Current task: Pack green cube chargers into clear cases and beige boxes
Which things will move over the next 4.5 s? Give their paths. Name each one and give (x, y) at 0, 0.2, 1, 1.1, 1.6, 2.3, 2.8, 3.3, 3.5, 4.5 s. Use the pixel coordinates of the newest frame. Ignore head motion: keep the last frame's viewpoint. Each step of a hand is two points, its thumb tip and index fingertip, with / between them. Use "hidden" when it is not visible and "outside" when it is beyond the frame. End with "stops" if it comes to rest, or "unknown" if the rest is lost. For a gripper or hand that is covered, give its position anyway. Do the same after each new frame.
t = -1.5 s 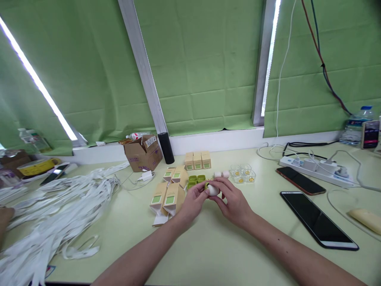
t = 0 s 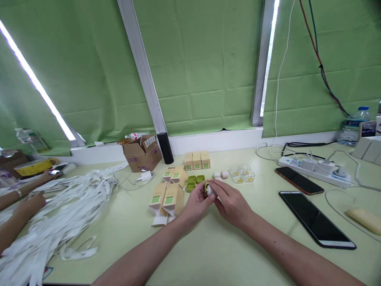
green cube charger with white insert: (208, 189) (208, 190) (209, 188) (209, 188) (210, 186) (212, 192) (212, 189) (205, 181) (204, 180) (199, 177)
clear plastic case: (238, 178) (238, 178) (238, 178) (238, 178) (238, 178) (238, 178) (238, 178) (236, 178) (236, 178) (210, 199)
left hand: (216, 194)/(214, 181) (216, 191)/(215, 182) (214, 191)/(216, 183) (213, 190)/(216, 182) (206, 187)/(207, 176) (207, 195)/(215, 186) (211, 196)/(214, 184) (207, 185)/(203, 181) (203, 179)/(204, 184) (195, 176)/(199, 180)
right hand: (216, 194)/(206, 183) (214, 194)/(207, 182) (214, 193)/(208, 182) (214, 194)/(208, 182) (212, 192)/(215, 177) (215, 184)/(217, 182) (218, 183)/(216, 182) (230, 182)/(228, 178) (240, 183)/(239, 180) (220, 204)/(213, 186)

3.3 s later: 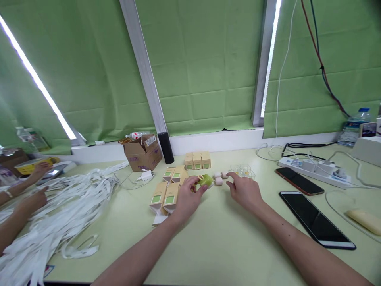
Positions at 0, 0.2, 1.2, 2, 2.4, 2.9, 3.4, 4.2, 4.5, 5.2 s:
green cube charger with white insert: (206, 180) (205, 179) (200, 177) (199, 177) (199, 177) (199, 177) (205, 180) (207, 181) (208, 182) (210, 182)
clear plastic case: (237, 178) (237, 178) (210, 199) (214, 190) (212, 190) (213, 187) (212, 187) (212, 188) (212, 189) (214, 187)
left hand: (208, 185)/(204, 181) (203, 179)/(205, 184) (195, 176)/(199, 180) (194, 175)/(198, 179) (193, 176)/(196, 179) (195, 176)/(198, 183) (202, 178)/(203, 184) (205, 181)/(204, 184) (207, 182)/(205, 184) (205, 182)/(204, 178)
right hand: (230, 182)/(228, 178) (240, 183)/(239, 180) (220, 204)/(214, 186) (213, 197)/(212, 182) (217, 199)/(210, 183) (219, 182)/(216, 180) (217, 184)/(214, 181) (216, 188)/(213, 185) (215, 188)/(213, 185) (217, 185)/(215, 182)

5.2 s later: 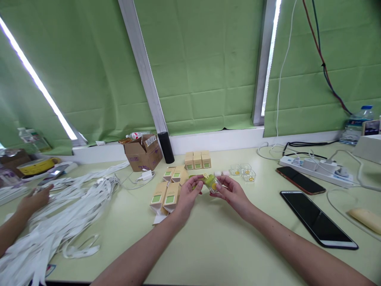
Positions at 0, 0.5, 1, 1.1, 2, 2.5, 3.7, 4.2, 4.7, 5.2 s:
green cube charger with white insert: (210, 182) (211, 182) (210, 182) (210, 181) (210, 181) (209, 182) (219, 177) (213, 182) (211, 185) (204, 182)
clear plastic case: (214, 187) (213, 185) (211, 185) (211, 185) (210, 184) (209, 184) (220, 181) (213, 185) (214, 188) (209, 182)
left hand: (204, 181)/(204, 177) (212, 188)/(205, 178) (208, 184)/(204, 178) (207, 184)/(204, 177) (207, 188)/(206, 176) (213, 191)/(205, 177) (200, 184)/(202, 191) (204, 183)/(205, 186) (215, 192)/(208, 180) (207, 189)/(204, 176)
right hand: (217, 184)/(215, 182) (217, 186)/(217, 182) (218, 186)/(217, 177) (217, 186)/(216, 176) (217, 186)/(213, 176) (217, 185)/(212, 176) (226, 180)/(222, 174) (220, 185)/(217, 176) (211, 195)/(214, 181) (219, 200)/(214, 190)

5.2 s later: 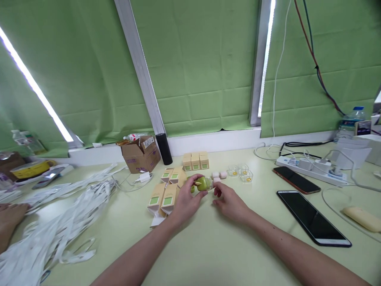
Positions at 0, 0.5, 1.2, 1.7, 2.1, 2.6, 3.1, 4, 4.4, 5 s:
green cube charger with white insert: (202, 184) (205, 165) (206, 193) stops
clear plastic case: (207, 184) (206, 168) (206, 199) (205, 200) (205, 200) (205, 200) (205, 200) (205, 200) hidden hidden
beige box with green label: (170, 199) (170, 199) (170, 199) (170, 199) (170, 199) (175, 199) (186, 194) (214, 177) (208, 187) (208, 188)
left hand: (205, 191)/(202, 177) (207, 172)/(207, 161) (206, 200)/(209, 190) (194, 196)/(195, 182) (165, 215)/(175, 196) (169, 204)/(173, 205) (174, 196)/(186, 184) (208, 188)/(206, 168) (200, 189)/(201, 186) (201, 193)/(203, 187)
right hand: (217, 202)/(212, 191) (215, 206)/(209, 197) (220, 203)/(219, 204) (220, 204)/(218, 204) (217, 199)/(219, 204) (215, 197)/(220, 206) (212, 190)/(211, 193) (218, 188)/(219, 170) (221, 193)/(212, 186) (221, 196)/(213, 190)

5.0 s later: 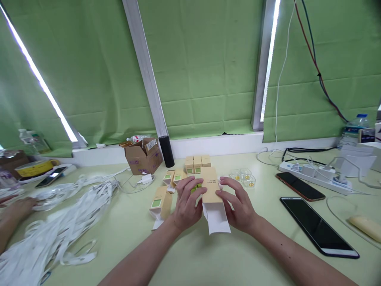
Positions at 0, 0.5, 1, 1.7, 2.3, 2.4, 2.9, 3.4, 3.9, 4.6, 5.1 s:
beige box with green label: (211, 191) (213, 184) (208, 187) (209, 185) (210, 187) (210, 187) (211, 187) (212, 187) (214, 184) (210, 185) (209, 186)
left hand: (204, 197)/(206, 191) (209, 199)/(198, 176) (202, 188)/(197, 178) (206, 196)/(207, 186) (206, 194)/(208, 186) (206, 194)/(208, 186) (206, 195)/(208, 188) (208, 196)/(209, 185) (213, 209)/(209, 178) (209, 195)/(206, 181) (207, 194)/(205, 182)
right hand: (224, 200)/(217, 194) (219, 197)/(224, 177) (218, 196)/(212, 186) (220, 196)/(214, 184) (218, 197)/(215, 183) (218, 197)/(215, 183) (220, 193)/(215, 183) (219, 192)/(215, 181) (221, 189)/(218, 178) (220, 194)/(215, 180) (217, 198)/(213, 183)

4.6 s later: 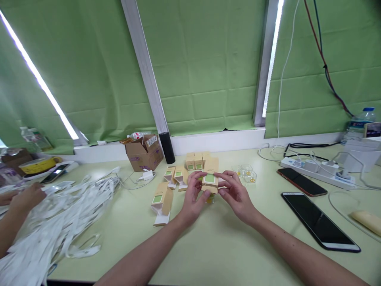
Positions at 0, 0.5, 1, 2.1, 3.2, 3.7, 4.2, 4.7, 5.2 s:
green cube charger with white insert: (208, 195) (208, 195) (208, 195) (208, 195) (208, 193) (223, 188) (226, 186) (228, 175) (219, 181)
clear plastic case: (210, 200) (210, 200) (210, 200) (210, 200) (208, 199) (223, 194) (223, 186) (223, 178) (214, 183)
beige box with green label: (210, 180) (209, 180) (211, 179) (210, 175) hidden (212, 188) (217, 199) stops
right hand: (221, 189)/(216, 176) (218, 194)/(214, 178) (218, 190)/(215, 177) (219, 189)/(214, 175) (213, 201)/(210, 185) (230, 194)/(223, 184) (229, 195)/(223, 184) (227, 177)/(230, 170) (220, 187)/(224, 174)

